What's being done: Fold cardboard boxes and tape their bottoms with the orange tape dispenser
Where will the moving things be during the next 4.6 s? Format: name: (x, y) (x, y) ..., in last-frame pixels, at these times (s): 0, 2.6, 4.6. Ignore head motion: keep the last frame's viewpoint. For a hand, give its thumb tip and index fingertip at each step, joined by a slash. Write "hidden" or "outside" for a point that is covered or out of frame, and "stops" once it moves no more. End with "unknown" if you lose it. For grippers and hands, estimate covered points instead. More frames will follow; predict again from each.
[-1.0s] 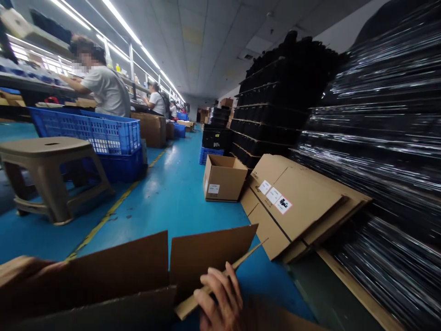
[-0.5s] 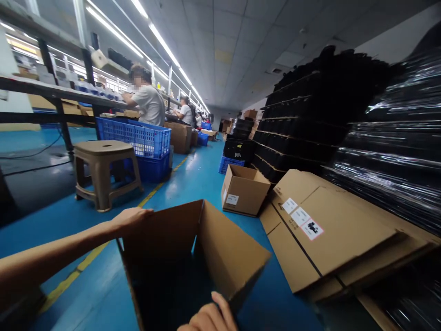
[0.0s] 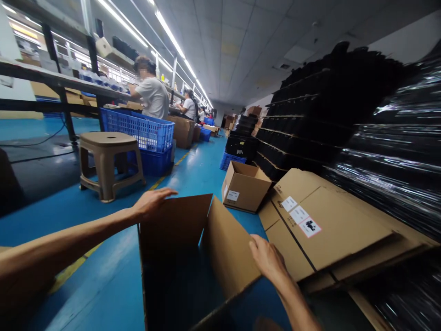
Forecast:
brown cardboard box: (196, 262) (198, 272) (189, 289)
left hand: (171, 200)/(172, 200) (192, 282)/(202, 261) (154, 268)/(163, 249)

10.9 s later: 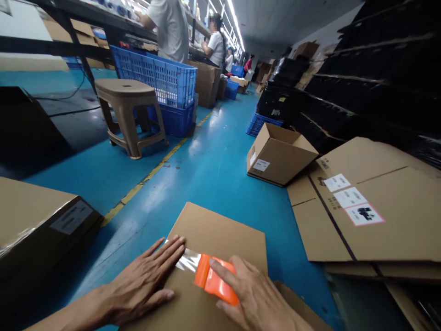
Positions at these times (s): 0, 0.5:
brown cardboard box: (207, 267) (215, 280)
orange tape dispenser: (216, 279) (298, 310)
right hand: (229, 300)/(216, 261) (315, 329)/(292, 292)

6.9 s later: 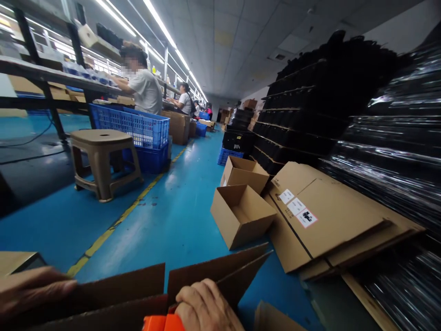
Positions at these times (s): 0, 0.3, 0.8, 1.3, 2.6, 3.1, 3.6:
brown cardboard box: (145, 299) (165, 282) (187, 264) (176, 266) (179, 271) (176, 277) (177, 275)
orange tape dispenser: (164, 324) (183, 306) (208, 283) (228, 265) hidden hidden (209, 262)

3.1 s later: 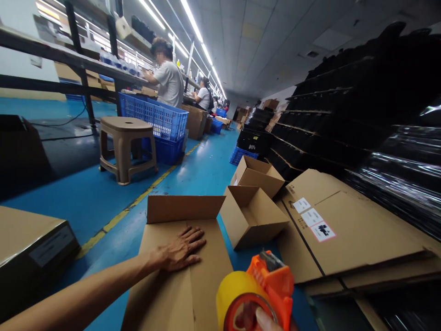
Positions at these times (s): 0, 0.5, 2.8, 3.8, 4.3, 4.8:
brown cardboard box: (183, 262) (185, 261) (174, 284) (172, 292) (173, 292) (179, 294)
left hand: (201, 260)/(207, 241) (195, 228)/(201, 225) (179, 269)/(182, 281) (160, 257)/(154, 269) (145, 260)/(142, 272) (136, 277)/(138, 266)

